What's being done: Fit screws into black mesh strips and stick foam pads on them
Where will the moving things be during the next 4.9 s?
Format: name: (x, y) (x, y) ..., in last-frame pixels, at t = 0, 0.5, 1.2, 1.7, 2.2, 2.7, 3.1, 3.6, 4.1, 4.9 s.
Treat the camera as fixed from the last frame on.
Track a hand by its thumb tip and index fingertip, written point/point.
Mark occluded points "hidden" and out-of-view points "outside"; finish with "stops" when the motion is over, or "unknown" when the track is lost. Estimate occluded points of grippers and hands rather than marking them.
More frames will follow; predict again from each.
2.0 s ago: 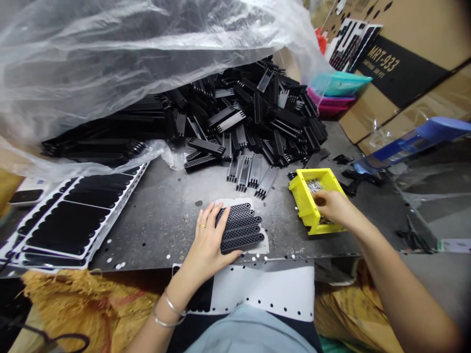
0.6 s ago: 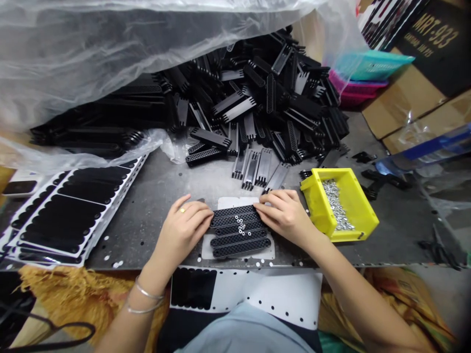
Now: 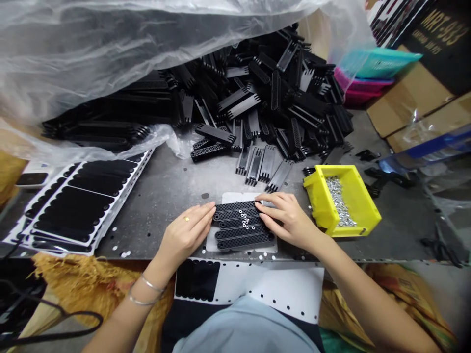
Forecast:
left hand: (208, 222)/(219, 211) (236, 219)/(244, 213) (216, 220)/(221, 219) (211, 226)/(222, 221) (229, 229)/(239, 224) (231, 231)/(238, 226) (224, 228)/(228, 225) (220, 236)/(227, 229) (228, 230)/(237, 223) (223, 238)/(227, 238)
right hand: (266, 214)/(255, 207) (260, 212)/(255, 212) (269, 219)/(260, 215) (269, 221)/(261, 212) (266, 220)/(260, 213) (265, 221)/(260, 216) (270, 221)/(262, 210) (267, 221)/(261, 213) (272, 216)/(260, 213) (266, 221)/(260, 219)

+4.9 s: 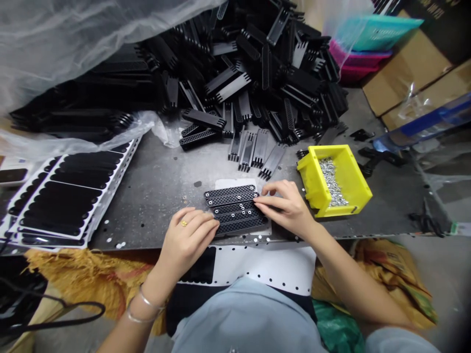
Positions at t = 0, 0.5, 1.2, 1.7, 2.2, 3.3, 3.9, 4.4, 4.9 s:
handful of small silver screws: (242, 208) (242, 208) (242, 208) (242, 208) (242, 208) (242, 208) (286, 189) (329, 171) hidden
left hand: (216, 224)/(220, 223) (222, 235)/(221, 222) (215, 234)/(219, 233) (215, 234)/(218, 232) (212, 235)/(221, 235) (212, 233)/(219, 233) (219, 232)/(218, 227) (243, 227)/(233, 182) (169, 252)/(157, 247)
right hand: (259, 205)/(252, 203) (271, 212)/(263, 206) (268, 222)/(265, 215) (269, 227)/(265, 217) (258, 217)/(259, 221) (268, 231)/(268, 231) (249, 215)/(238, 207) (328, 188)/(315, 176) (292, 225)/(288, 206)

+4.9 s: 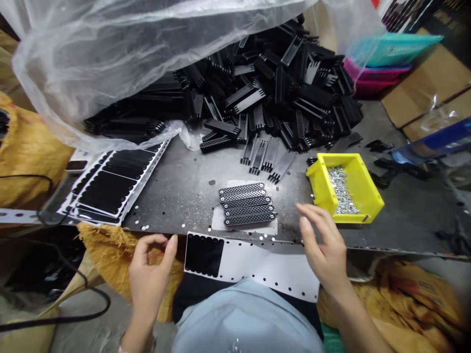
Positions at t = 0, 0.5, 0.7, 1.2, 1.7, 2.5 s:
black mesh strip: (250, 220) (250, 220) (250, 220) (250, 220) (258, 232) (252, 227)
white backing sheet with a few foam pads: (250, 265) (247, 265) (254, 259) (251, 266) (264, 275) (260, 290)
black foam pad: hidden (233, 280) (243, 271) (241, 226) (258, 228) (283, 219)
left hand: (184, 234)/(174, 230) (220, 242)/(217, 246) (220, 238)/(217, 246) (220, 227)/(222, 226) (228, 248)/(232, 248) (234, 271)/(236, 275)
right hand: (295, 223)/(292, 204) (241, 257)/(237, 236) (255, 269)/(250, 261) (245, 226)/(235, 220) (294, 228)/(285, 220) (272, 217)/(275, 215)

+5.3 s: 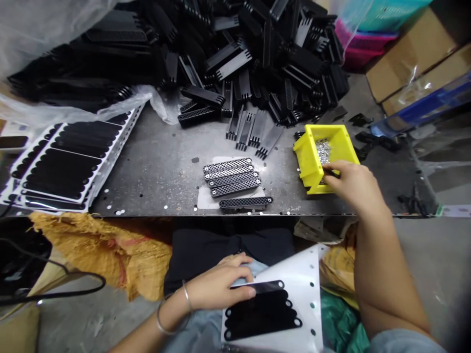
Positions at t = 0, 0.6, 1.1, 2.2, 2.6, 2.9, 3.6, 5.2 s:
white backing sheet with a few foam pads: (280, 299) (287, 300) (276, 283) (217, 244) (222, 240) (227, 243) (239, 249) (261, 228)
black foam pad: hidden (351, 188) (262, 206) (229, 222) (232, 220) (262, 209) (298, 245) (245, 230)
left hand: (256, 297)/(252, 293) (260, 290)/(254, 290) (241, 265)/(235, 269) (194, 260)/(202, 251) (208, 221)/(215, 218) unknown

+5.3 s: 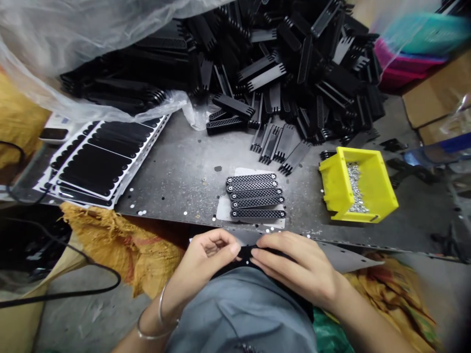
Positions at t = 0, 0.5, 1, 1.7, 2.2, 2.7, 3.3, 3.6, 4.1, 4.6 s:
white backing sheet with a few foam pads: (280, 245) (255, 242) (255, 242) (255, 242) (274, 246) (253, 241) (253, 250) (256, 250) (260, 244) (293, 248)
black foam pad: (265, 253) (245, 216) (252, 214) (256, 213) stops
black foam pad: hidden hidden hidden hidden (236, 267) (251, 205) (247, 206) (252, 204) stops
left hand: (240, 245)/(239, 253) (227, 212)/(232, 215) (231, 209)/(230, 216) (192, 226)/(183, 228) (228, 240)/(228, 249) (228, 214)/(228, 209) (231, 202)/(232, 209) (232, 202)/(229, 211) (233, 202)/(230, 209) (231, 202)/(228, 192)
right hand: (266, 263)/(253, 257) (248, 219)/(239, 215) (263, 219)/(258, 210) (305, 224)/(305, 220) (242, 265)/(234, 252) (253, 210)/(242, 198) (243, 206)/(235, 207) (264, 206)/(259, 198) (281, 200)/(274, 197) (236, 234)/(223, 222)

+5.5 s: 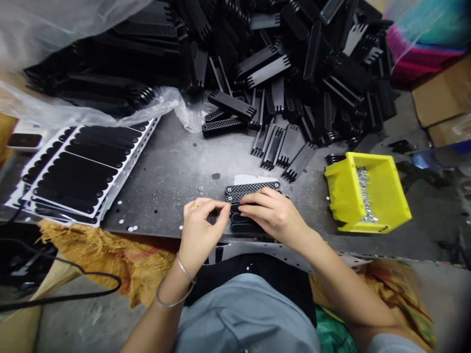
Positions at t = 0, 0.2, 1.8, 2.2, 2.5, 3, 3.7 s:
full sheet of black foam pads: (90, 163) (90, 163) (253, 254) (237, 271) (252, 269) (245, 268) (244, 258)
black foam pad: hidden hidden hidden hidden (316, 261) (361, 233) (240, 198)
left hand: (227, 207)/(230, 211) (230, 205)/(228, 212) (185, 306)/(212, 287) (301, 272)/(312, 248) (310, 255)/(309, 260) (299, 250)/(303, 241) (225, 198)/(225, 204)
right hand: (245, 212)/(238, 211) (247, 218)/(242, 213) (313, 266)/(284, 224) (324, 269)/(311, 261) (322, 266)/(324, 254) (333, 220)/(335, 211) (239, 205)/(235, 201)

